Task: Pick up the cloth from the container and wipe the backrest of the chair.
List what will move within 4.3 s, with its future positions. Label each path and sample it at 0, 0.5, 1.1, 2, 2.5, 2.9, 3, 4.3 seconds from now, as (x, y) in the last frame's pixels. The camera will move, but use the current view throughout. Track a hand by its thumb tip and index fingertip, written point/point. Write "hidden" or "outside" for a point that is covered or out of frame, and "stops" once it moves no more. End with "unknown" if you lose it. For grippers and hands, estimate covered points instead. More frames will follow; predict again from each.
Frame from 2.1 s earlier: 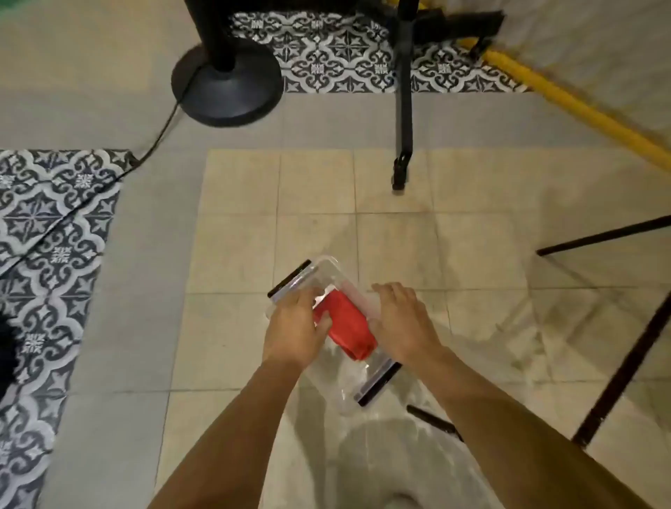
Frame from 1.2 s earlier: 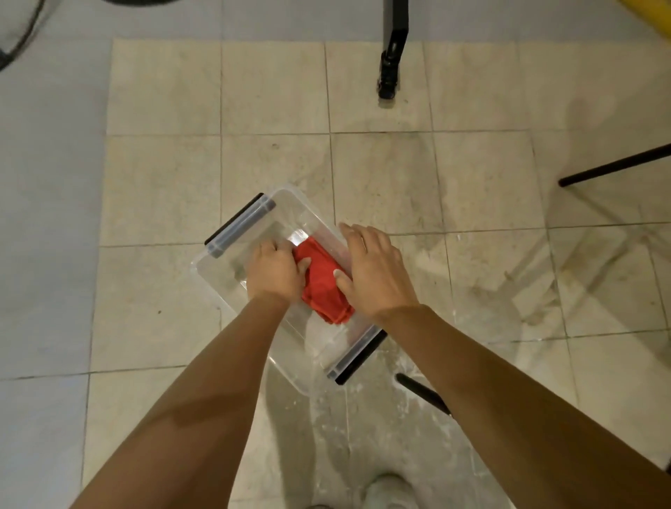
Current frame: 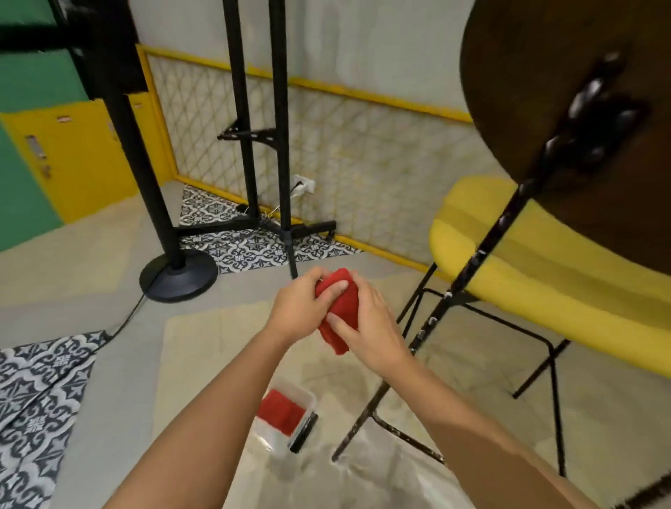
red cloth: (339, 310) (538, 245) outside outside outside outside outside outside
left hand: (345, 279)/(337, 280) (516, 186)/(515, 199) (554, 62)/(554, 76) (568, 75)/(555, 75) (567, 72)/(557, 70) (550, 57)/(562, 50) (554, 59)/(571, 49) (575, 51)/(571, 43)
right hand: (325, 312)/(347, 268) (475, 256)/(541, 154) (644, 103)/outside (658, 162)/(643, 86) (645, 150)/(658, 67) (632, 115)/(615, 51) (617, 124)/(592, 74) (661, 151)/(651, 97)

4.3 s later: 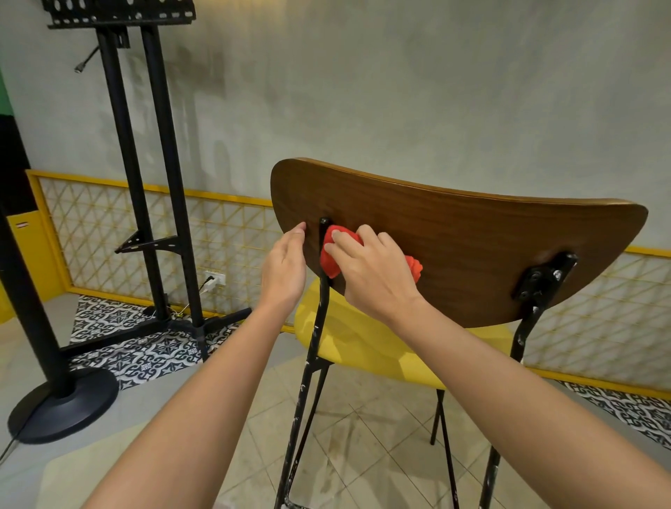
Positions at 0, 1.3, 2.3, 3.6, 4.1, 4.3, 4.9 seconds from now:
red cloth: (351, 254) (329, 280) (334, 273) (323, 316) (323, 323) (315, 296) (316, 316)
left hand: (295, 229)/(304, 218) (287, 255)/(296, 247) (300, 252)/(304, 245) (293, 281)/(295, 275) (299, 286)/(303, 282) (292, 282)/(300, 281) (284, 286)/(293, 283)
right hand: (349, 269)/(335, 246) (332, 297)/(311, 276) (336, 279)/(326, 270) (329, 318)/(325, 303) (330, 331)/(322, 313) (330, 305)/(318, 288) (333, 329)/(321, 315)

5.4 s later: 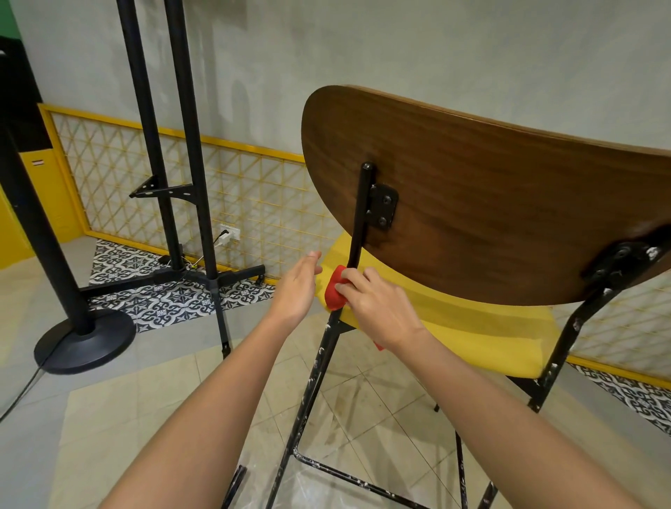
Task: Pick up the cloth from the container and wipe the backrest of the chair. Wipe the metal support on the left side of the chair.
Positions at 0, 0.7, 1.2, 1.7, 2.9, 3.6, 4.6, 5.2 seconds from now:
red cloth: (342, 292) (350, 293) (341, 289) (330, 305) (336, 305) (321, 320) (326, 348) (328, 336)
left hand: (311, 249)/(321, 247) (321, 262)/(331, 263) (324, 265)/(337, 275) (318, 267)/(331, 275) (313, 277)/(317, 279) (336, 304)/(317, 315) (330, 324)/(318, 307) (336, 317)/(317, 307)
right hand: (357, 308)/(344, 292) (352, 293)/(353, 278) (354, 307)/(343, 285) (353, 323)/(338, 307) (352, 320)/(342, 302) (332, 318)/(332, 288) (346, 331)/(354, 303) (360, 340)/(354, 307)

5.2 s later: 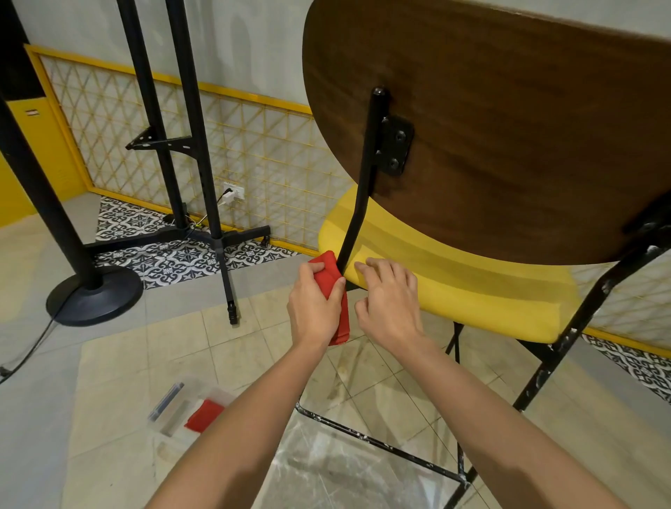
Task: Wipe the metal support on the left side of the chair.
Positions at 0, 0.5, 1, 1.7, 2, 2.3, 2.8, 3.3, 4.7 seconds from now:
red cloth: (331, 294) (334, 295) (336, 294) (338, 292) (325, 298) (325, 317) (314, 333) (312, 328) (323, 334)
left hand: (340, 274)/(320, 264) (343, 279)/(320, 273) (342, 279)/(327, 272) (346, 276)/(329, 268) (330, 278)/(318, 263) (328, 294)/(320, 280) (313, 304)/(311, 295) (315, 303)/(314, 293) (327, 318)/(313, 305)
right hand: (365, 299)/(360, 265) (370, 299)/(361, 269) (370, 297)/(358, 263) (370, 301)/(361, 269) (366, 304)/(361, 265) (356, 310)/(352, 273) (346, 328)/(338, 295) (333, 323)/(340, 297) (348, 319)/(345, 297)

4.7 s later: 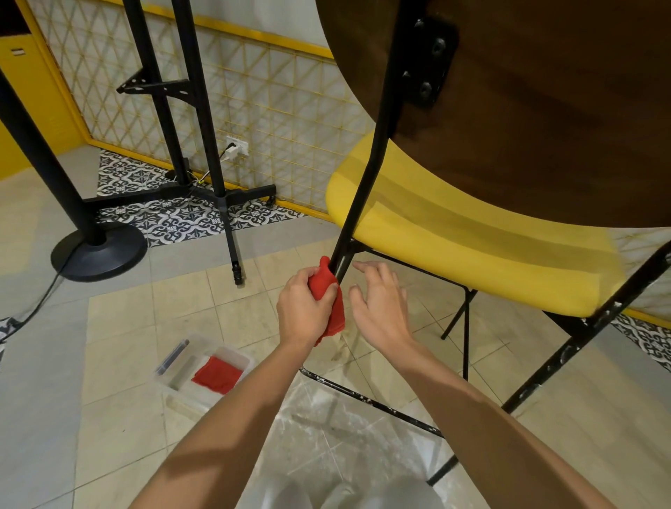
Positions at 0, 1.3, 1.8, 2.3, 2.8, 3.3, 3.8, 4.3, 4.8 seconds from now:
red cloth: (328, 297) (328, 294) (317, 313) (311, 320) (337, 299) (318, 317) (312, 319) (318, 325) (331, 310)
left hand: (334, 280)/(318, 265) (327, 272)/(323, 257) (320, 284)/(321, 274) (320, 329)/(298, 293) (335, 319)/(302, 265) (305, 294)/(298, 270) (298, 295)/(293, 275) (298, 294)/(299, 280) (299, 288)/(298, 274)
right hand: (356, 282)/(354, 258) (340, 283)/(339, 265) (336, 295)/(336, 277) (316, 305)/(332, 299) (333, 292)/(362, 283) (321, 286)/(335, 291) (312, 287)/(329, 299) (311, 293)/(330, 303) (332, 275)/(345, 270)

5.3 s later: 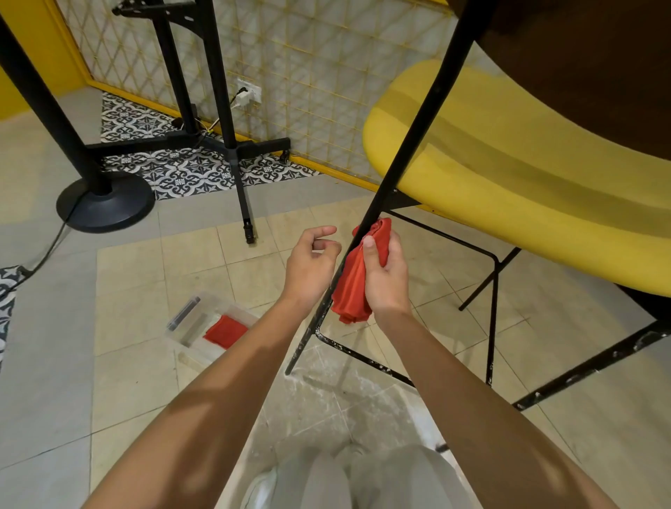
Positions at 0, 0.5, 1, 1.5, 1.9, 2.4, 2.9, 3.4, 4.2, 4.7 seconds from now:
red cloth: (360, 273) (360, 277) (354, 301) (330, 283) (324, 283) (337, 286) (337, 286) (323, 302) (323, 317) (323, 314)
left hand: (335, 240)/(337, 225) (331, 247)/(333, 232) (347, 278)/(342, 280) (310, 266)/(291, 256) (314, 261)/(282, 240) (350, 271)/(332, 243) (342, 265)/(336, 242) (327, 278)/(328, 268) (319, 293)/(326, 286) (321, 292)/(323, 281)
right hand: (366, 234)/(369, 224) (360, 241)/(361, 234) (340, 293)/(361, 264) (333, 284)/(350, 245) (348, 282)/(361, 249) (372, 289)/(379, 264) (355, 295)/(360, 258) (346, 296)/(352, 266) (341, 307)/(345, 279) (342, 307)/(345, 280)

